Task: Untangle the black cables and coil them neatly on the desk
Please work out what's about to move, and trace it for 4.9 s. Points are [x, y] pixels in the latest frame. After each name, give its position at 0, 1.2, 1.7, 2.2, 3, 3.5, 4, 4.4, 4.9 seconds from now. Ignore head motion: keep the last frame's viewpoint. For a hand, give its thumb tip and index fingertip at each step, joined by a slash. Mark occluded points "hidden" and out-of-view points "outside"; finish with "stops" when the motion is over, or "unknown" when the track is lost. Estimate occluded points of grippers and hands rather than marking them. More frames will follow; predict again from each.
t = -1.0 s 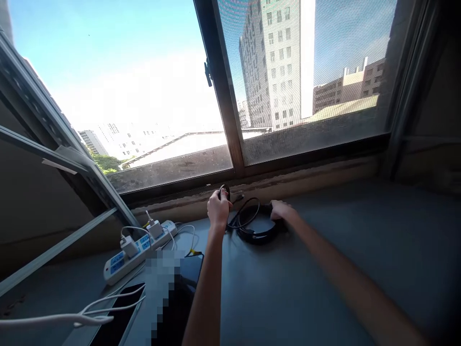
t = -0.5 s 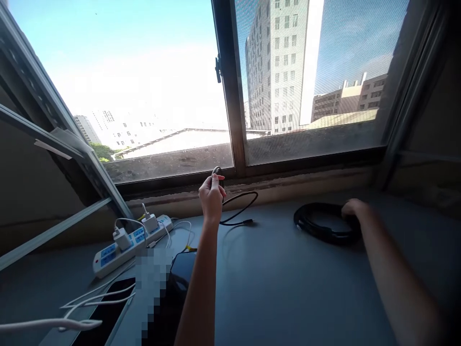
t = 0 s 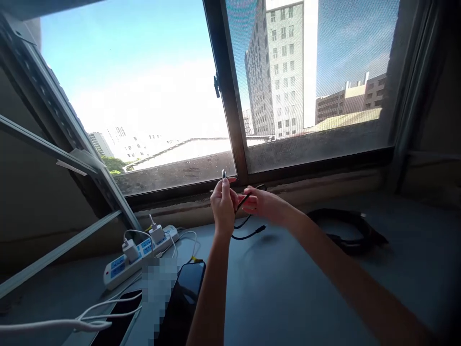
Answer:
black cable: [245, 207] [265, 182] [271, 185] [273, 176] [236, 220] [243, 213] [257, 212] [253, 197] [266, 217]
left hand: [225, 178]/[235, 182] [213, 184]/[217, 189] [209, 186]/[215, 198] [217, 179]/[218, 187] [239, 180]/[239, 183] [251, 196]/[257, 196] [247, 193]/[246, 192] [230, 174]/[227, 203] [244, 189]/[244, 204]

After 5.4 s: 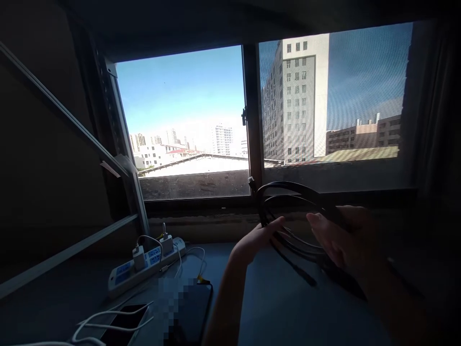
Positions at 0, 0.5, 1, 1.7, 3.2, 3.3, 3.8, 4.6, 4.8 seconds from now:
black cable: [299, 221] [277, 209] [277, 227] [269, 224] [261, 236] [262, 239] [266, 249] [268, 262] [268, 261]
left hand: [285, 216]/[292, 236] [258, 195]/[258, 202] [268, 213]/[268, 213] [244, 203]/[249, 204] [244, 219]/[250, 221] [244, 221]/[250, 222] [248, 239]/[247, 230] [251, 252]/[245, 250] [250, 252]/[246, 251]
right hand: [304, 212]/[337, 248] [292, 193]/[300, 207] [284, 204]/[282, 195] [275, 207]/[276, 225] [278, 225]/[267, 208] [274, 224]/[268, 211] [277, 238]/[270, 236] [277, 250]/[279, 248] [277, 250]/[280, 248]

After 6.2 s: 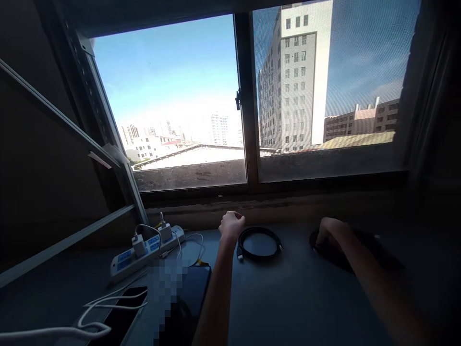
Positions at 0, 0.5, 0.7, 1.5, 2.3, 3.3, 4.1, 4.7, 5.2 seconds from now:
black cable: hidden hidden [350, 207] [283, 198] [285, 240] [280, 235] [266, 220] [274, 213] [268, 212]
left hand: [244, 217]/[243, 220] [247, 214]/[246, 217] [250, 212]/[249, 216] [244, 186]/[262, 192] [267, 190]/[269, 194] [267, 197]/[275, 198] [241, 186]/[248, 186] [237, 189]/[242, 187] [206, 174]/[218, 172]
right hand: [316, 237]/[321, 232] [330, 215]/[336, 223] [343, 185]/[348, 195] [294, 171]/[284, 173] [277, 188]/[264, 186] [275, 193]/[262, 190] [301, 177]/[293, 168] [331, 159]/[325, 151] [326, 162]/[316, 156]

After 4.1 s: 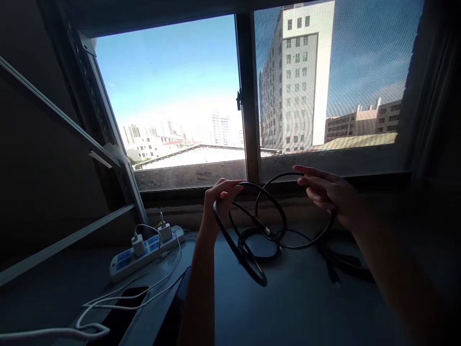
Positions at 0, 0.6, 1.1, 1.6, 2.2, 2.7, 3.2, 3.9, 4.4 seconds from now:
black cable: [267, 221] [274, 214] [269, 213] [267, 213] [277, 240] [269, 236] [260, 225] [287, 199] [282, 196]
left hand: [241, 186]/[248, 186] [237, 189]/[242, 188] [206, 174]/[219, 172] [236, 190]/[232, 181] [262, 208]/[265, 207] [254, 203]/[262, 195] [243, 194]/[250, 176] [238, 202]/[234, 187] [238, 208]/[232, 179]
right hand: [302, 178]/[293, 168] [333, 160]/[327, 152] [328, 163]/[317, 157] [311, 167]/[302, 163] [269, 205]/[261, 197] [289, 240]/[289, 237] [287, 207]/[291, 216] [356, 154]/[355, 161] [364, 150]/[356, 154]

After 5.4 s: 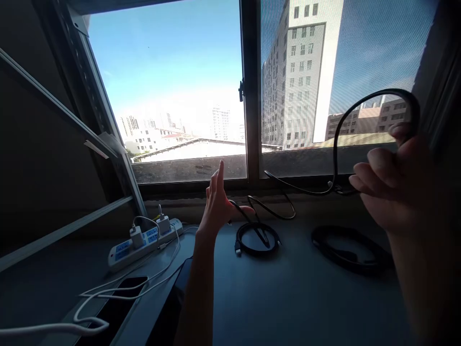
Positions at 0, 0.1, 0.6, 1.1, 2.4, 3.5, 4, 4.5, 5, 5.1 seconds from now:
black cable: [303, 189] [306, 189] [307, 203] [297, 222] [262, 233] [275, 194] [274, 188] [271, 192] [274, 187] [265, 182]
left hand: [246, 201]/[223, 163] [245, 202]/[219, 164] [260, 212]/[240, 172] [268, 212]/[265, 212] [258, 190]/[260, 169] [250, 183]/[244, 199] [249, 181]/[240, 196] [249, 180]/[244, 201] [247, 172]/[245, 204] [236, 172]/[238, 204]
right hand: [401, 139]/[393, 140] [407, 138]/[398, 140] [424, 139]/[415, 143] [335, 153]/[339, 173] [261, 212]/[273, 210] [287, 182]/[295, 191] [284, 188]/[283, 193] [277, 187]/[287, 201] [288, 179]/[295, 200] [281, 182]/[282, 193]

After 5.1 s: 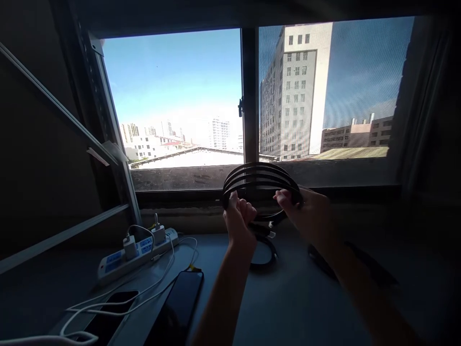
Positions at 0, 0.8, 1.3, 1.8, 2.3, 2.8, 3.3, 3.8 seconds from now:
black cable: [261, 193] [253, 197] [253, 204] [269, 203] [271, 220] [257, 226] [253, 233] [257, 233]
left hand: [235, 183]/[236, 215] [238, 202]/[237, 220] [238, 204]/[237, 220] [246, 197]/[244, 216] [251, 199]/[247, 210] [239, 207]/[238, 217] [236, 212]/[234, 221] [238, 228]/[237, 226]
right hand: [277, 194]/[278, 205] [268, 197]/[263, 201] [257, 214]/[260, 218] [275, 203]/[284, 189] [269, 203]/[276, 197] [268, 207]/[260, 195] [262, 216]/[253, 204] [268, 220]/[262, 212]

